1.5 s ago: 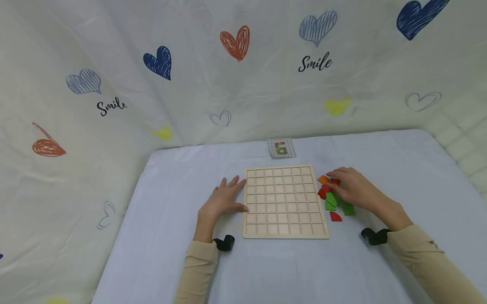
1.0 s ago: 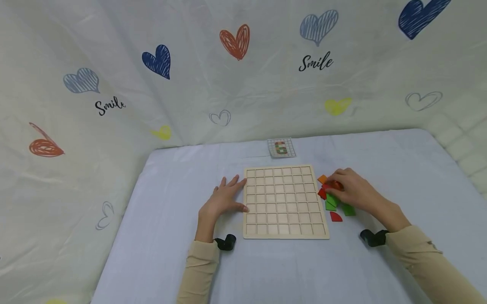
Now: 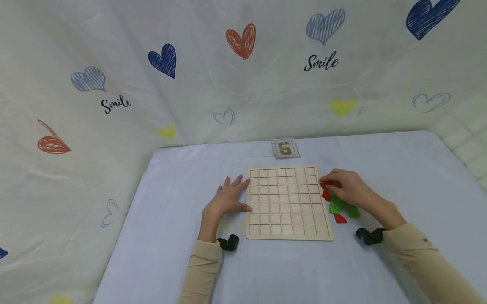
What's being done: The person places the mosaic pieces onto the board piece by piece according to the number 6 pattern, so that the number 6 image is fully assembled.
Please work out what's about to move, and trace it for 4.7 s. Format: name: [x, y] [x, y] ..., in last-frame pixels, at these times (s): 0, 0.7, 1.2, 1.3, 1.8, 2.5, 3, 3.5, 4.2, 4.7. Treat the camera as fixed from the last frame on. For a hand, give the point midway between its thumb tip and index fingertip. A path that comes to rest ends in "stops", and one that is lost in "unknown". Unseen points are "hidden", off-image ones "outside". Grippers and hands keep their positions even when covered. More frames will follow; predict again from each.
red quarter-circle tile: [324, 183] [303, 180] [294, 179] stops
right hand: [330, 186] [310, 179] [300, 177] [299, 177] [297, 179] [307, 180] [327, 180] [338, 182] [331, 179] [330, 178]

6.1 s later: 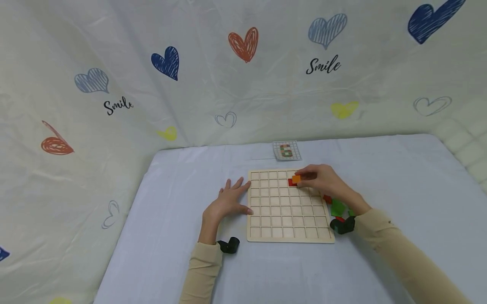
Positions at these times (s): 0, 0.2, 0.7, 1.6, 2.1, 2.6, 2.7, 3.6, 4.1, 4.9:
orange square tile: [296, 179] [292, 180] [284, 181] stops
right hand: [303, 180] [299, 180] [292, 182] [294, 183] [305, 184] [321, 190] [325, 191] [342, 195] [339, 197] [330, 197]

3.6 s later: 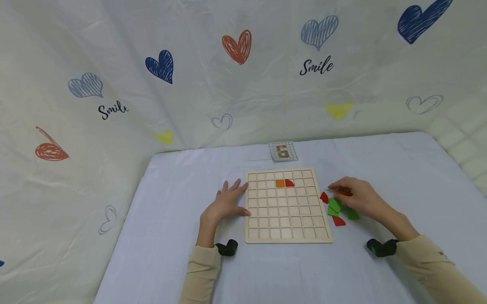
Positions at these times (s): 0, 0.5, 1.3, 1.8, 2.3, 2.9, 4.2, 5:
red quarter-circle tile: [324, 198] [324, 198] [322, 194] [312, 187] [297, 184] [280, 183] [270, 185] [271, 184]
right hand: [337, 194] [335, 196] [326, 196] [316, 192] [303, 187] [287, 184] [274, 185] [289, 180]

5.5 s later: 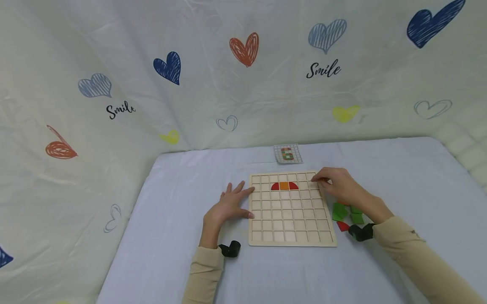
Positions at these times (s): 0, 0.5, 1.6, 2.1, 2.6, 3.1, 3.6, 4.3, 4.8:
green square tile: [340, 209] [340, 209] [340, 209] [340, 209] [339, 210] [341, 208] [326, 203] [297, 193] [285, 187]
right hand: [323, 183] [338, 187] [351, 198] [347, 208] [344, 212] [344, 211] [332, 203] [305, 194] [293, 188]

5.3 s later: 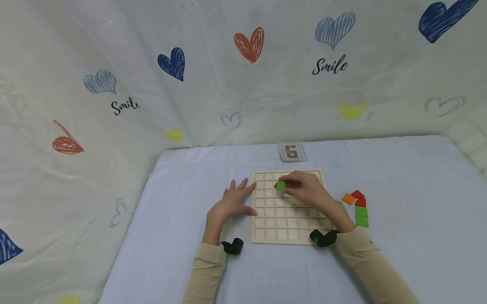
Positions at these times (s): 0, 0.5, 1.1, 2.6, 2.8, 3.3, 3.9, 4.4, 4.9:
right hand: [288, 186] [286, 193] [286, 194] [313, 186] [321, 186] [343, 190] [354, 200] [356, 200] [352, 198]

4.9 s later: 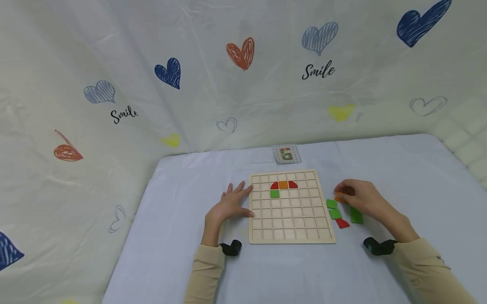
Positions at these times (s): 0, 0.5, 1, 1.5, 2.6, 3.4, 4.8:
orange square tile: [339, 198] [335, 195] [326, 193] [315, 192] [289, 199] [275, 202] [275, 203]
right hand: [345, 196] [343, 195] [334, 193] [324, 193] [297, 200] [283, 203] [304, 205]

